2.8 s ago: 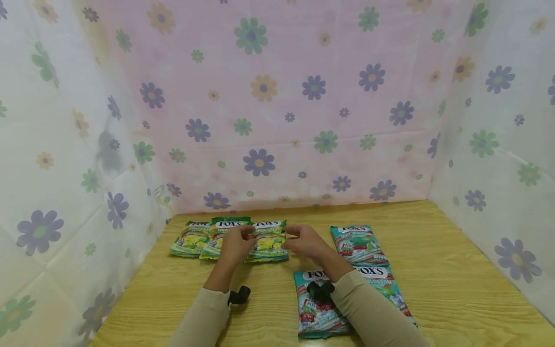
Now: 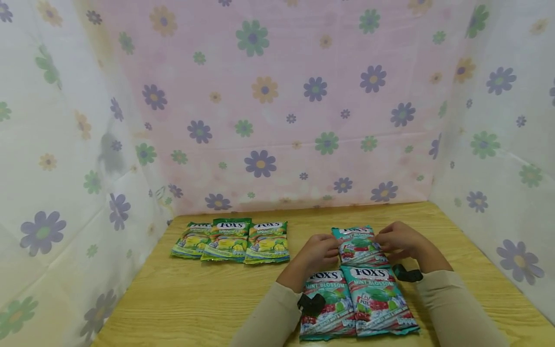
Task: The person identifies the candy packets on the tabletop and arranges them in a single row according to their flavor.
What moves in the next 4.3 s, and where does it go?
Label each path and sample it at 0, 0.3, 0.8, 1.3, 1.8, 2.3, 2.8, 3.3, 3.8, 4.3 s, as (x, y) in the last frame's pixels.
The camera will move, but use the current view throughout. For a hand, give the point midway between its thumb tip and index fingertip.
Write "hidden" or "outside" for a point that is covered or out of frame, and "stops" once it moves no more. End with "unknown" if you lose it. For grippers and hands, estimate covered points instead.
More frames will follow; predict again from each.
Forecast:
teal Fox's Mint Blossom candy packet: (360, 247) (359, 247) (358, 245) (353, 242) (345, 236) (335, 235) (326, 235) (317, 236) (312, 239) (312, 240)
left hand: (334, 239) (335, 239) (335, 239) (330, 235) (320, 231) (311, 230) (301, 228) (293, 230) (290, 231) (289, 233)
right hand: (368, 239) (367, 240) (368, 238) (363, 232) (354, 228) (345, 228) (336, 228) (328, 229) (323, 231) (322, 233)

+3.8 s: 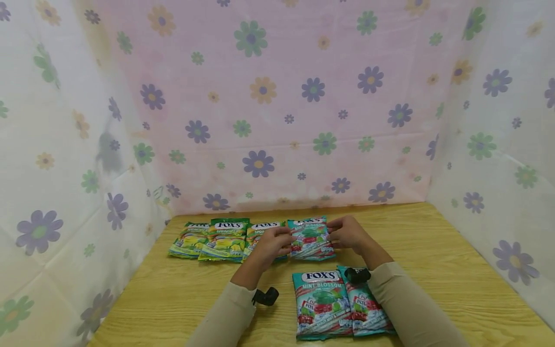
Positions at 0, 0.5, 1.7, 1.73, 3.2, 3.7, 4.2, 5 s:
left hand: (287, 232) (287, 233) (289, 236) (289, 236) (289, 243) (289, 254) (293, 266) (295, 272)
right hand: (320, 231) (319, 233) (319, 238) (319, 238) (324, 245) (327, 261) (326, 270) (325, 277)

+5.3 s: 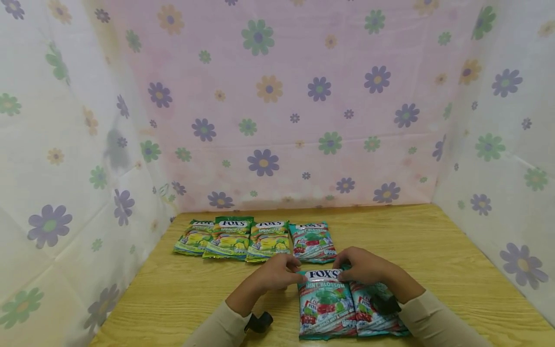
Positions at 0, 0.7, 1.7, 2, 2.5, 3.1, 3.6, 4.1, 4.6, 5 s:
teal Fox's Mint Blossom candy packet: (326, 304) (325, 302) (317, 286) (317, 282) (318, 277) (320, 265) (320, 257) (326, 246) (333, 231) (337, 226)
left hand: (299, 272) (305, 277) (299, 262) (297, 259) (296, 256) (298, 258) (296, 253) (299, 241) (305, 228) (309, 223)
right hand: (329, 275) (328, 269) (324, 269) (327, 278) (329, 274) (330, 264) (328, 254) (339, 235) (352, 224) (356, 219)

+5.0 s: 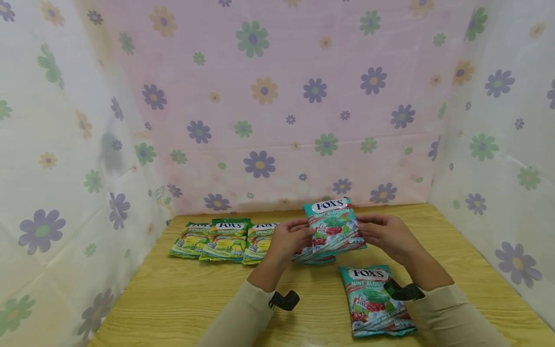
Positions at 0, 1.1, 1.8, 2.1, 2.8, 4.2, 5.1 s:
teal Fox's Mint Blossom candy packet: (334, 227) (348, 229) (351, 237) stops
left hand: (305, 224) (318, 219) (322, 220) (322, 221) (325, 220) (331, 246) (328, 273)
right hand: (352, 220) (363, 221) (367, 227) (367, 229) (365, 231) (384, 252) (395, 279)

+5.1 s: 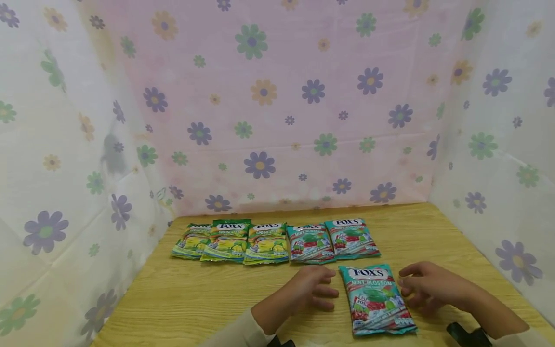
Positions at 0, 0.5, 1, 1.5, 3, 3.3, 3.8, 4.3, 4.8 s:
teal Fox's Mint Blossom candy packet: (376, 299) (376, 299) (375, 300) (376, 300) (383, 282) (384, 272) (385, 258) (388, 243) (389, 234)
left hand: (328, 272) (334, 281) (342, 284) (345, 285) (355, 269) (355, 259) (357, 248) (360, 237) (365, 229)
right hand: (395, 277) (392, 284) (390, 286) (390, 285) (391, 266) (394, 258) (395, 245) (396, 231) (397, 224)

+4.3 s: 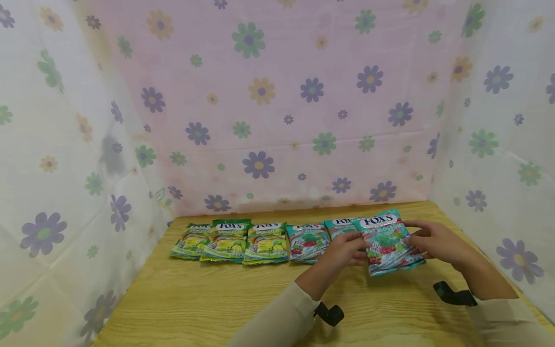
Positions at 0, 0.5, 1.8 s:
left hand: (360, 236) (365, 228) (368, 220)

